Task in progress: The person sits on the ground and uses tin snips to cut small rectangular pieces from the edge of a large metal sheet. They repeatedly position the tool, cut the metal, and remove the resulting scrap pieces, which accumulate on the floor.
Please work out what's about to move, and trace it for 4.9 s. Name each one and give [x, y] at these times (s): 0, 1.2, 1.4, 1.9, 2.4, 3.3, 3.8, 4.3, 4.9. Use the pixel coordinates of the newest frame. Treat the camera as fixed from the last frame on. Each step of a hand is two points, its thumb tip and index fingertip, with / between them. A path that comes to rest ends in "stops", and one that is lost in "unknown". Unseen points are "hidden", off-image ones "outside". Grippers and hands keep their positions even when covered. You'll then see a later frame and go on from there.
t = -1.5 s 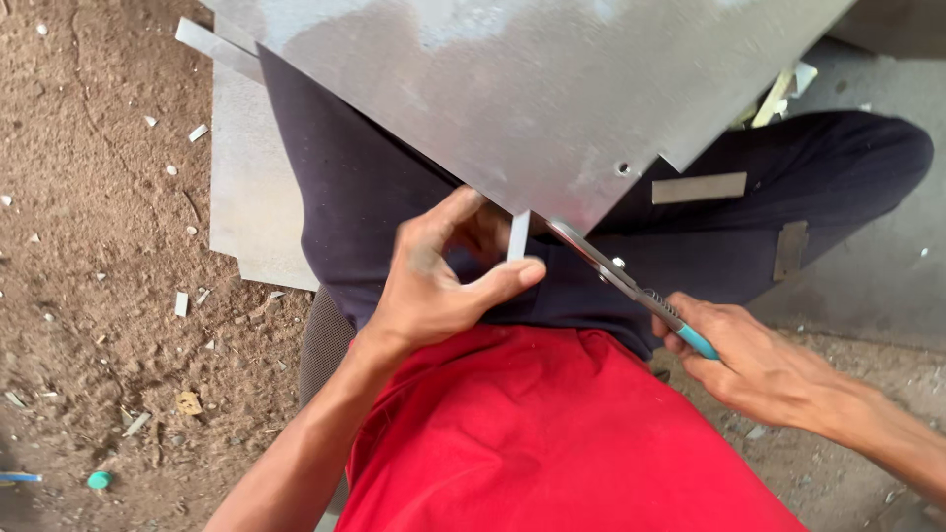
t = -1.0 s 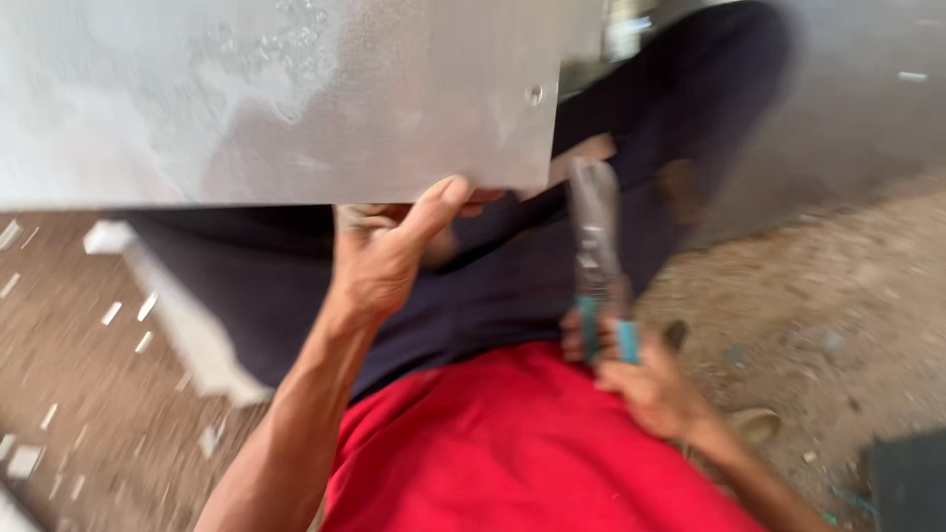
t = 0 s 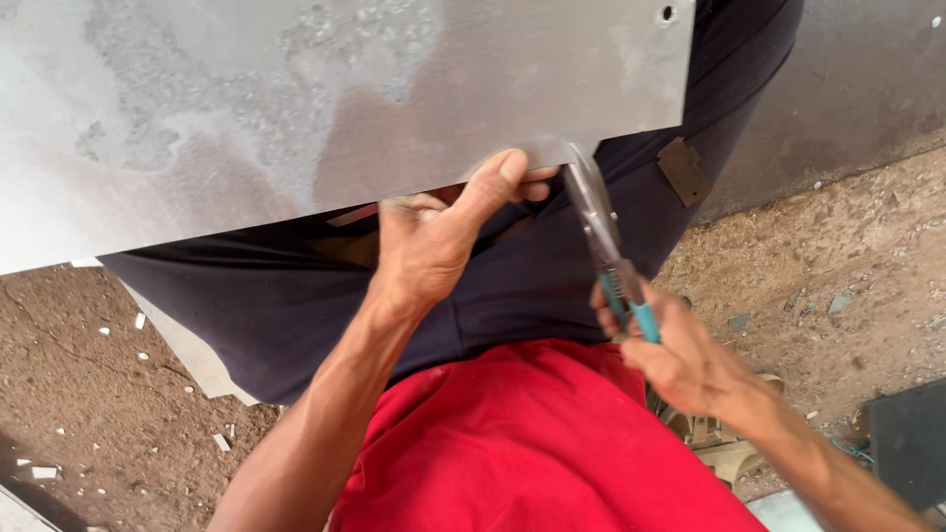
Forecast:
large metal sheet: [310, 106] [291, 94] [292, 102] [282, 78] [258, 57] [286, 16] [253, 16] [228, 17] [268, 6]
tin snips with teal handles: [609, 251] [611, 229] [617, 228] [561, 215] [635, 194] [640, 260] [631, 258] [640, 245] [646, 242]
left hand: [513, 166]/[521, 157] [499, 142]/[510, 136] [501, 143]/[512, 127] [539, 113]/[535, 98] [604, 68]/[596, 105] [595, 139]/[593, 126] [681, 109]/[654, 158] [621, 116]/[631, 112] [660, 156]/[653, 156]
right hand: [631, 355]/[611, 318] [651, 317]/[622, 286] [658, 319]/[645, 299] [540, 349]/[521, 298] [667, 270]/[667, 255] [634, 341]/[625, 339] [625, 340]/[617, 335] [637, 325]/[627, 325] [640, 321]/[630, 318]

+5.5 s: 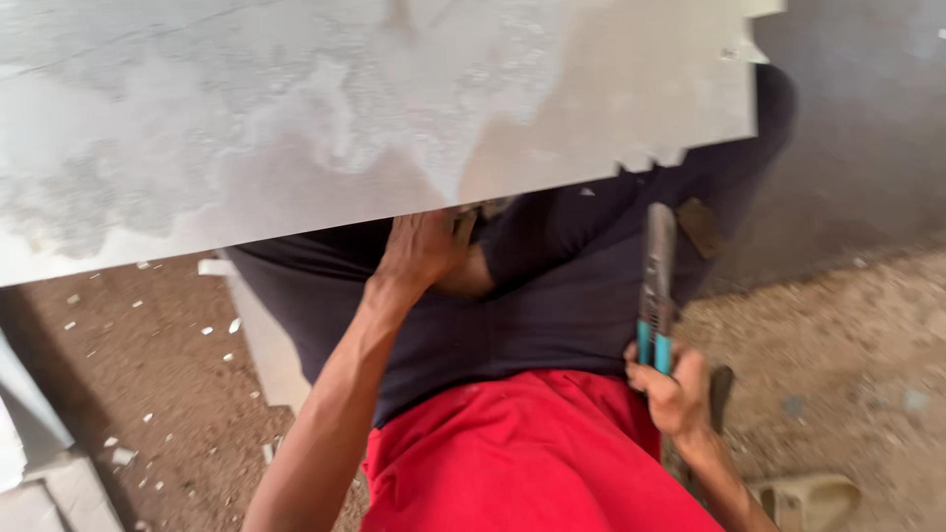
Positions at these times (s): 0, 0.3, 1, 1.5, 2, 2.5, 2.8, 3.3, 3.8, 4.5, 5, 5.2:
large metal sheet: [347, 111] [335, 121] [353, 118] [332, 156] [352, 144] [327, 152] [296, 173] [311, 164] [362, 171] [226, 275] [217, 299] [220, 301]
tin snips with teal handles: [656, 293] [657, 294] [663, 304] [583, 306] [586, 247] [561, 236] [536, 231] [609, 255] [632, 235] [456, 311] [393, 325] [402, 316]
left hand: [475, 219]/[477, 195] [427, 220]/[410, 192] [219, 256]/[247, 226] [367, 229]/[366, 210] [434, 198]/[460, 193] [477, 163]/[482, 155] [491, 168]/[495, 158] [531, 145]/[540, 164] [395, 298]/[388, 246] [253, 305]/[265, 280] [246, 341]/[265, 324] [249, 339]/[268, 323]
right hand: [642, 368]/[632, 363] [639, 366]/[631, 361] [642, 380]/[634, 375] [614, 385]/[590, 355] [627, 317]/[607, 291] [538, 327]/[521, 291] [496, 331]/[492, 317] [614, 322]/[617, 313] [615, 321]/[608, 309] [501, 378]/[485, 350] [445, 379]/[441, 352] [459, 366]/[446, 336]

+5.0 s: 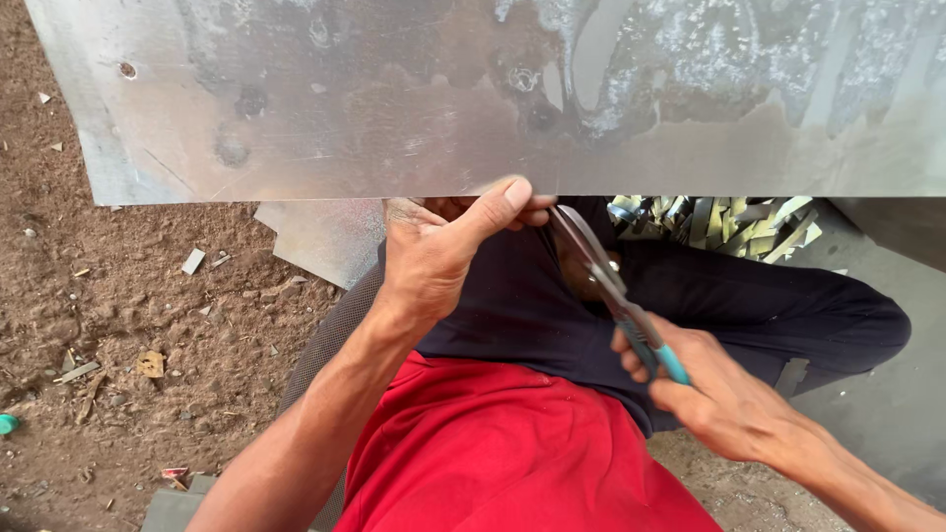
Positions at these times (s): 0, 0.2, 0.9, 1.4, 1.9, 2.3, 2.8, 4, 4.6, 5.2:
large metal sheet: [495, 98] [500, 105] [533, 112] [550, 126] [580, 122] [609, 81] [640, 56] [769, 108] [778, 131] [787, 175]
tin snips with teal handles: [618, 296] [642, 298] [652, 278] [739, 306] [731, 293] [728, 341] [674, 405] stops
small brown notched metal gauge: [791, 377] [791, 377] [791, 377] [791, 377] [791, 377] [791, 377] [791, 377] [856, 309] [846, 357] hidden
left hand: [515, 193]/[526, 186] [524, 197]/[535, 190] [539, 197]/[548, 186] [651, 223]/[646, 211] [729, 244]/[726, 222] [831, 204]/[802, 218] [694, 214]/[721, 197] [788, 304]/[747, 296] [793, 321]/[764, 302] [856, 340]/[808, 312]
right hand: [653, 393]/[624, 349] [676, 392]/[648, 343] [689, 364]/[668, 332] [701, 376]/[670, 328] [665, 357]/[658, 340] [720, 398]/[732, 394] [806, 386]/[842, 390] [895, 350]/[906, 336] [889, 425]/[864, 410] [876, 375]/[871, 369]

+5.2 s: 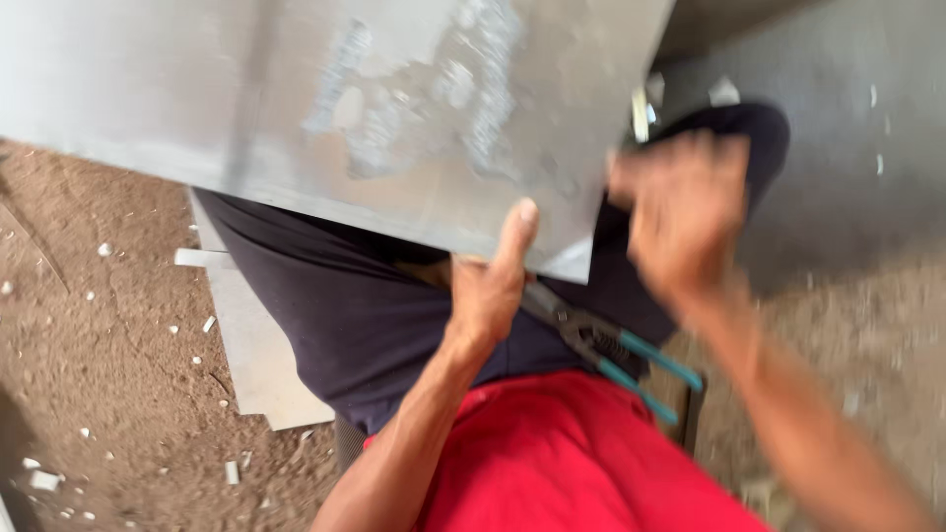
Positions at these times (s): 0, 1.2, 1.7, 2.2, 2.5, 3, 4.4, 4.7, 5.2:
large metal sheet: [347, 111] [428, 89] [456, 76] [440, 108] [349, 123] [307, 130] [319, 107] [325, 105] [237, 148]
tin snips with teal handles: [600, 340] [637, 298] [627, 246] [623, 286] [606, 309] [526, 246] [493, 219] [517, 229] [562, 247]
wide metal offcut strip: hidden hidden hidden hidden hidden hidden [378, 227] [341, 247] hidden
left hand: [517, 161]/[509, 160] [594, 158]/[595, 159] [610, 143]/[613, 140] [600, 156]/[603, 162] [280, 182]/[291, 180] [339, 246]/[347, 247] [383, 248]/[381, 254] [349, 245]/[332, 234] [300, 212]/[321, 238]
right hand: [609, 153]/[596, 154] [634, 361]/[623, 361] [626, 326]/[603, 295] [597, 355]/[572, 343] [629, 371]/[604, 345] [567, 313]/[523, 285] [528, 271]/[532, 265] [568, 273]/[568, 262] [587, 304]/[583, 307]

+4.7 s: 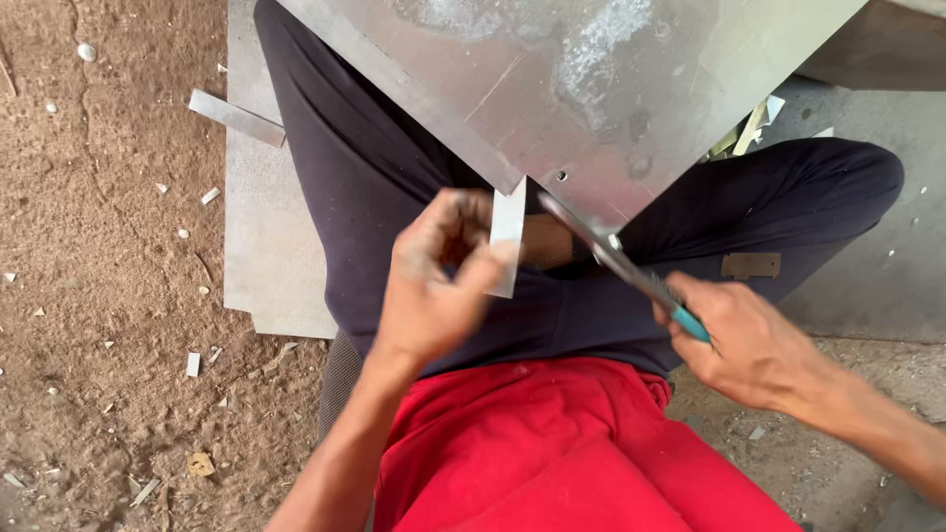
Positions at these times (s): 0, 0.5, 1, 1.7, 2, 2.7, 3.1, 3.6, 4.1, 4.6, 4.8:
large metal sheet: [576, 81] [503, 95] [397, 86] [436, 89] [532, 77] [656, 68] [613, 64] [516, 71] [541, 95] [505, 118] [494, 98]
tin snips with teal handles: [624, 266] [641, 294] [569, 231] [591, 198] [667, 280] [674, 280] [677, 269] [630, 254] [633, 252] [628, 343] [625, 357]
short metal offcut strip: hidden hidden hidden hidden hidden hidden hidden hidden [621, 192] [595, 220] [588, 257]
left hand: [519, 239]/[500, 218] [535, 200]/[529, 232] [339, 248]/[348, 195] [345, 205]/[361, 190] [551, 193]/[549, 176] [778, 203]/[772, 193] [743, 205]/[733, 192] [582, 197]/[570, 201] [549, 212]/[545, 185] [613, 239]/[609, 221] [571, 304]/[558, 245]
right hand: [679, 336]/[675, 323] [651, 359]/[644, 360] [618, 298]/[578, 264] [669, 237]/[666, 225] [682, 355]/[643, 323] [666, 350]/[658, 290] [664, 325]/[650, 295] [667, 311]/[653, 298] [665, 316]/[659, 306] [667, 413]/[677, 417] [660, 411]/[685, 409]

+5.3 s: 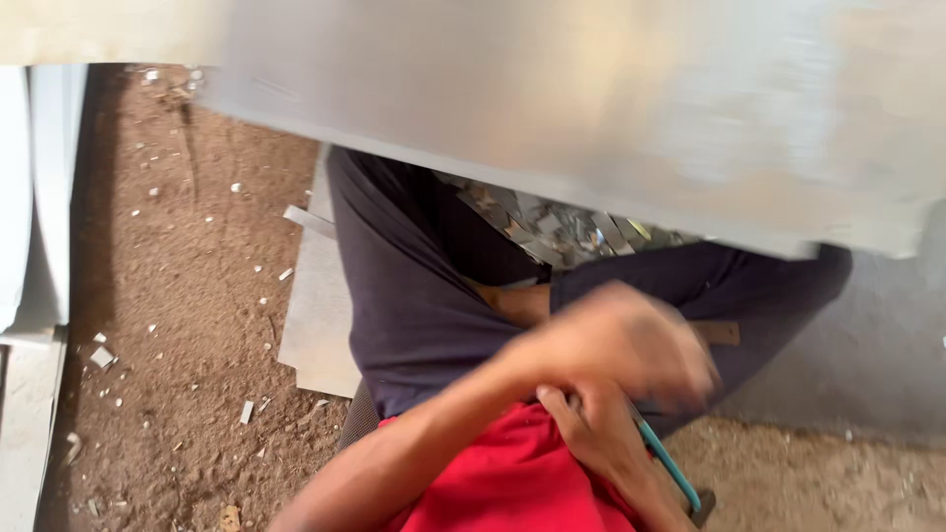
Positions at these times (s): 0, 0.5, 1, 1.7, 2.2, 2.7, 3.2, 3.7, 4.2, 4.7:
large metal sheet: [591, 103] [728, 8] [823, 113] [612, 92] [660, 120] [660, 120] [660, 120] [660, 120] [626, 159] [523, 209]
tin snips with teal handles: [662, 458] [662, 458] [662, 458] [662, 458] [662, 458] [662, 458] [662, 458] [662, 458] [662, 458] [640, 356]
small brown notched metal gauge: [715, 332] [715, 332] [715, 332] [715, 332] [815, 328] [829, 323] [842, 317] [810, 315] [773, 313] [773, 313]
left hand: [651, 297]/[664, 313] outside [568, 53]/[563, 80] [512, 181]/[512, 206] [688, 214]/[815, 177] [677, 225]/[781, 215] [663, 230]/[758, 222] [671, 229]/[765, 216] [752, 241]/[734, 240] [474, 263]/[471, 246]
right hand: [533, 383]/[531, 374] [408, 135]/[395, 150] [758, 387]/[754, 385] [839, 350]/[843, 338] [823, 331]/[841, 320] [812, 275]/[828, 267] [860, 348]/[863, 325] [842, 279]/[854, 275] [672, 460]/[674, 427] [723, 471]/[711, 459]

